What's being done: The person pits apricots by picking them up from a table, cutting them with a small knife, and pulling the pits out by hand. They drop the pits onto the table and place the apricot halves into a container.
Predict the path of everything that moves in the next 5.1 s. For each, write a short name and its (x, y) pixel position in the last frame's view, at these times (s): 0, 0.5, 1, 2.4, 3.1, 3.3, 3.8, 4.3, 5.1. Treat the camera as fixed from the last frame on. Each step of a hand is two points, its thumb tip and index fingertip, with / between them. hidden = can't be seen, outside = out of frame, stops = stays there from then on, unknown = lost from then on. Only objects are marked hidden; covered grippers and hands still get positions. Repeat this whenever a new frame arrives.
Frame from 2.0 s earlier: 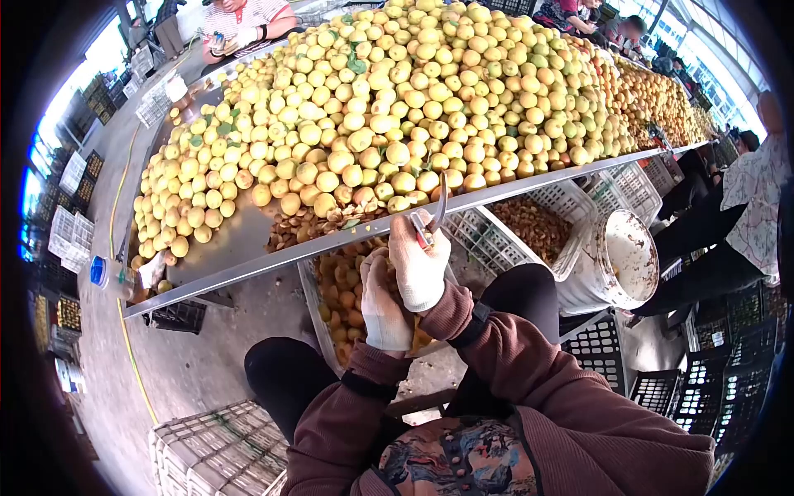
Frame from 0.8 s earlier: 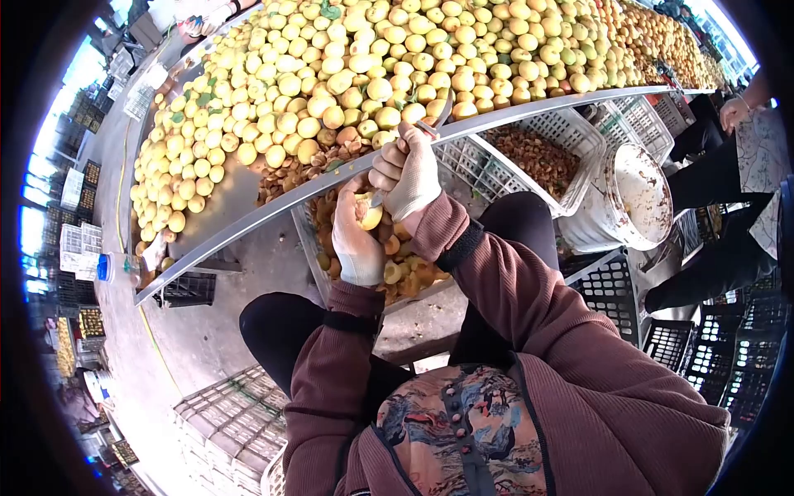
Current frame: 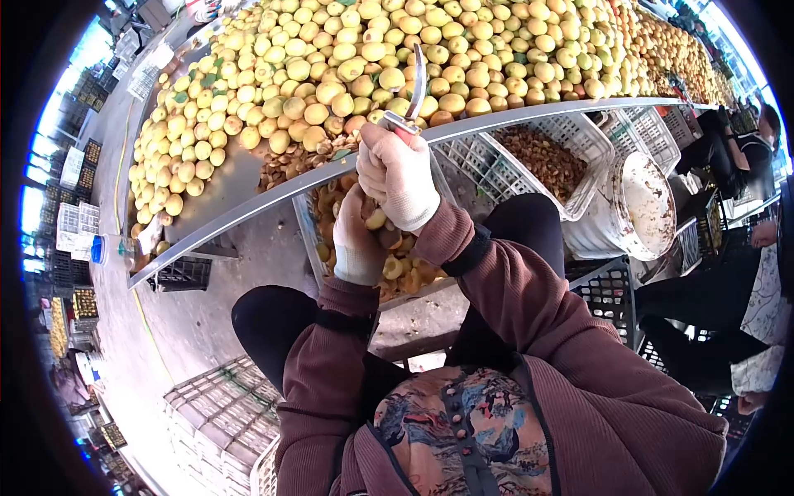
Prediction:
small curved knife with red handle: (404, 119) (408, 133) (390, 161) (369, 170) (382, 161) (378, 168) (354, 198) (452, 124) (458, 120)
cut apricot half: (373, 216) (379, 231) (344, 203) (346, 183) (344, 189) (349, 186) (346, 194) (369, 199) (394, 197)
left hand: (393, 217)/(372, 184) (372, 204)/(383, 228) (357, 205)/(331, 183) (348, 202)/(335, 167) (349, 201)/(362, 186) (356, 203)/(364, 187) (352, 216)/(362, 191) (377, 202)/(375, 179) (403, 202)/(395, 180)
right hand: (365, 135)/(379, 148) (372, 153)/(399, 178) (364, 170)/(372, 176) (361, 185)/(365, 194) (366, 180)/(383, 187) (357, 196)/(376, 178) (362, 210)/(366, 182) (423, 119)/(428, 146) (425, 109)/(429, 145)

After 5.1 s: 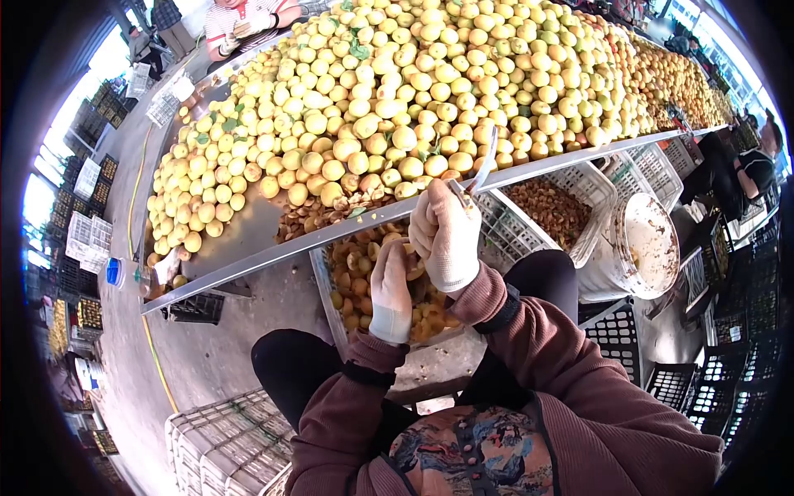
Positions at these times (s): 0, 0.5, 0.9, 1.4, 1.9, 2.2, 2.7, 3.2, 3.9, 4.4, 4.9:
small curved knife with red handle: (464, 192) (455, 201) (465, 191) (394, 259) (412, 198) (451, 150) (444, 168) (391, 184) (377, 212) (376, 217) (360, 221)
cut apricot half: (407, 257) (420, 269) (418, 272) (375, 248) (367, 265) hidden hidden hidden hidden hidden hidden
whole yellow apricot: (331, 193) (331, 193) (331, 193) (331, 193) (331, 193) (331, 193) (355, 121) (354, 207) (364, 209) (374, 217) (340, 190)
left hand: (415, 261)/(408, 241) (411, 256)/(422, 247) (425, 272)/(428, 255) (388, 257)/(389, 241) (376, 268)/(375, 254) (349, 210)/(338, 192) (342, 146)/(344, 115) (370, 238)/(358, 206) (380, 229)/(349, 202) (335, 208)/(341, 192) (341, 206)/(324, 186)
right hand: (435, 182)/(439, 215) (415, 196)/(430, 212) (434, 184)/(444, 213) (386, 266)/(393, 244) (392, 209)/(408, 203) (448, 153)/(443, 175) (438, 177)/(440, 192) (392, 195)/(384, 214) (373, 224)/(366, 227) (370, 234)/(378, 232) (356, 241)/(361, 230)

